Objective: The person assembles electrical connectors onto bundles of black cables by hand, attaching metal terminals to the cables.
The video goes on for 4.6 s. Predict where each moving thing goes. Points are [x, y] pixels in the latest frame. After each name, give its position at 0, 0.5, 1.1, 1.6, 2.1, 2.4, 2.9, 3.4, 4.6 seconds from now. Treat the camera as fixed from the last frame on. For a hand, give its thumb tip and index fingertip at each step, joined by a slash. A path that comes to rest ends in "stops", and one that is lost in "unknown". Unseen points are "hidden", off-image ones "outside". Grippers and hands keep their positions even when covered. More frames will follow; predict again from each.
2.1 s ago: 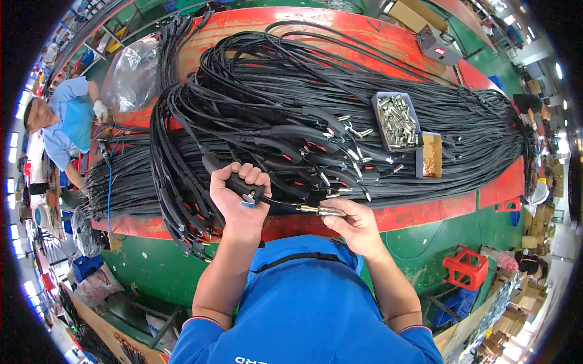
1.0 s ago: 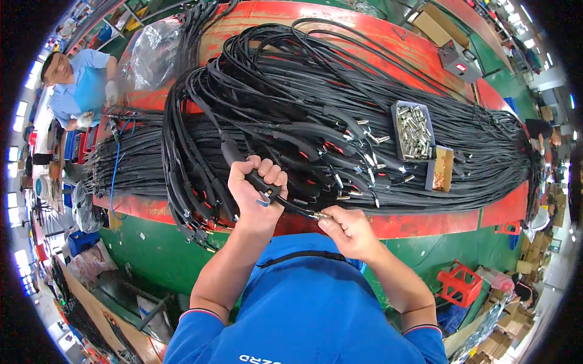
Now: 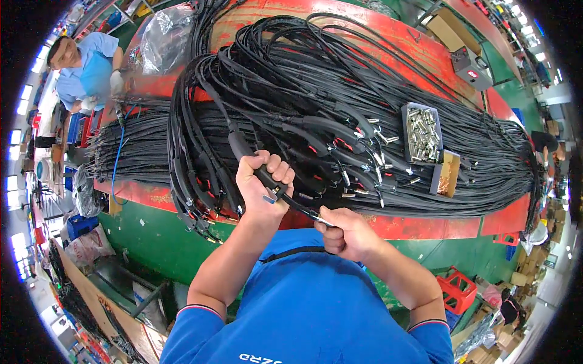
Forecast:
black welding torch with cable: [264, 176] [262, 176] [259, 178] [257, 169] [257, 169] [256, 171] [257, 166] [255, 168] [294, 141]
silver metal nozzle: [327, 222] [327, 214] [322, 219] [328, 209] [323, 209] [307, 200] [303, 197] [302, 200] [354, 180]
left hand: [263, 157]/[266, 163] [259, 157]/[261, 165] [254, 158]/[257, 166] [255, 148]/[257, 159] [254, 148]/[257, 157] [255, 145]/[249, 163] [255, 145]/[256, 155] [254, 146]/[255, 156] [288, 121]/[295, 129]
right hand: [328, 204]/[327, 230] [318, 218]/[327, 208] [310, 225]/[327, 223] [327, 216]/[335, 202] [320, 212]/[322, 213] [309, 206]/[311, 211] [302, 202]/[303, 201] [302, 205]/[304, 202] [378, 197]/[366, 207]

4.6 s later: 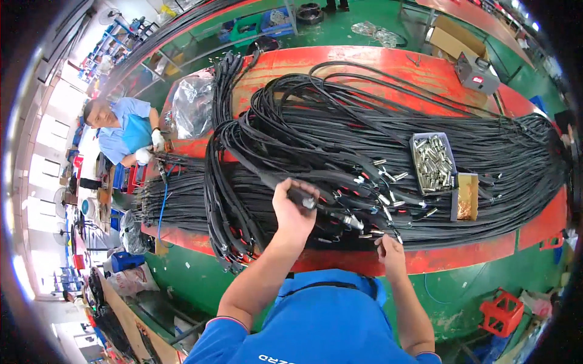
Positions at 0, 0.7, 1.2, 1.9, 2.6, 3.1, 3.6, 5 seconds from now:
black welding torch with cable: [297, 195] [343, 161] hidden hidden hidden hidden hidden hidden
silver metal nozzle: [353, 222] [378, 162] hidden hidden hidden hidden hidden hidden
black welding torch with cable: hidden hidden [248, 228] [248, 228] [259, 228] [276, 216] [263, 215] [267, 209]
small copper contact tip: hidden hidden hidden hidden hidden hidden [461, 204] [401, 200]
left hand: [290, 179]/[297, 185] [346, 149]/[347, 152] [244, 225]/[247, 226] [277, 245]/[266, 239] [280, 230]/[280, 232] [280, 203]/[278, 207] [262, 202]/[262, 205] [262, 197]/[264, 200]
right hand: [388, 235]/[378, 245] [381, 243]/[376, 251] [369, 245]/[369, 245] [332, 258]/[333, 259] [320, 262]/[321, 264] [366, 242]/[365, 245] [461, 205]/[462, 206] [410, 206]/[409, 201]

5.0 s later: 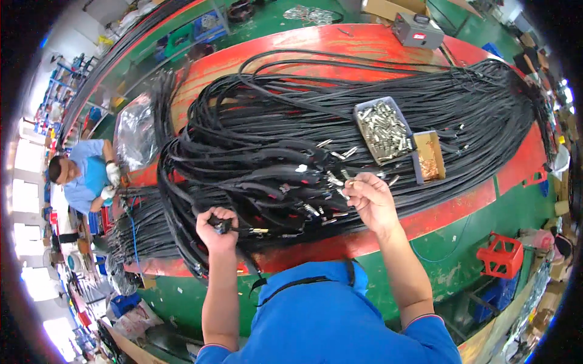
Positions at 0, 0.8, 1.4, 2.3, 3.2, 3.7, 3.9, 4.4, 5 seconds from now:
black welding torch with cable: [218, 223] [197, 236] stops
small copper contact tip: [349, 181] [254, 244] [256, 242] [259, 242] [253, 243] [254, 244] stops
left hand: [211, 212]/[213, 214] [190, 222]/[195, 224] stops
right hand: [361, 184]/[358, 179] [261, 244]/[259, 240] [261, 242]/[261, 241] [262, 241]/[266, 242] [259, 244]/[262, 243] [259, 247]/[261, 243] [259, 249]/[260, 244] [257, 252]/[260, 248] [261, 248]/[265, 246]

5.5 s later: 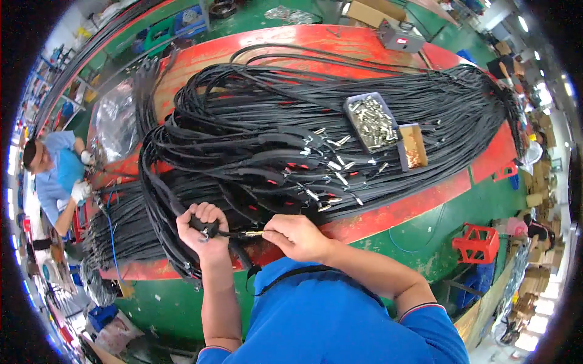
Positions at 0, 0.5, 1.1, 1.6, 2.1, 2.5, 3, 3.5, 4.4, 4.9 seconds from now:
black welding torch with cable: [200, 225] [208, 219] [208, 219] [211, 209] [211, 211] [203, 218] stops
small copper contact tip: [261, 233] [268, 231] [266, 225] [270, 216] [279, 215] [274, 220] [271, 220] hidden hidden hidden
silver metal nozzle: hidden hidden hidden [366, 129] [314, 196] [288, 216] [284, 218] [273, 221] [267, 224] [260, 226]
left hand: [190, 210]/[194, 213] [199, 206]/[203, 207] [197, 206]/[202, 207] [201, 196]/[205, 197] [199, 196]/[204, 200] [191, 204]/[197, 207] [193, 203]/[198, 208] stops
right hand: [269, 236]/[272, 233] [273, 227]/[275, 238] [371, 128]/[374, 124] [367, 132]/[364, 122] [320, 203]/[312, 189] [292, 222]/[285, 211] [285, 225]/[280, 213] [273, 228]/[269, 213] [264, 227]/[268, 224] [259, 216]/[264, 237]

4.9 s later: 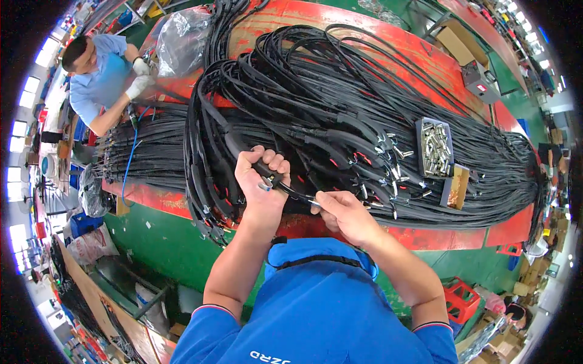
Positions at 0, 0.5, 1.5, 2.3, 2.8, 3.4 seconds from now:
black welding torch with cable: [263, 169] [257, 166] [293, 150] [337, 123] hidden hidden
silver metal nozzle: [319, 203] [320, 199] [345, 191] hidden hidden hidden
black welding torch with cable: hidden hidden hidden hidden [250, 191] [281, 183]
left hand: [261, 151]/[261, 158] [256, 148]/[256, 158] [292, 133]/[294, 142] [353, 116]/[353, 121] [263, 212]/[256, 213] [292, 180]/[293, 183]
right hand: [323, 192]/[317, 215] [336, 206]/[335, 193] [360, 188]/[349, 197] [376, 213]/[369, 214] [355, 214]/[350, 216] [348, 213]/[345, 215]

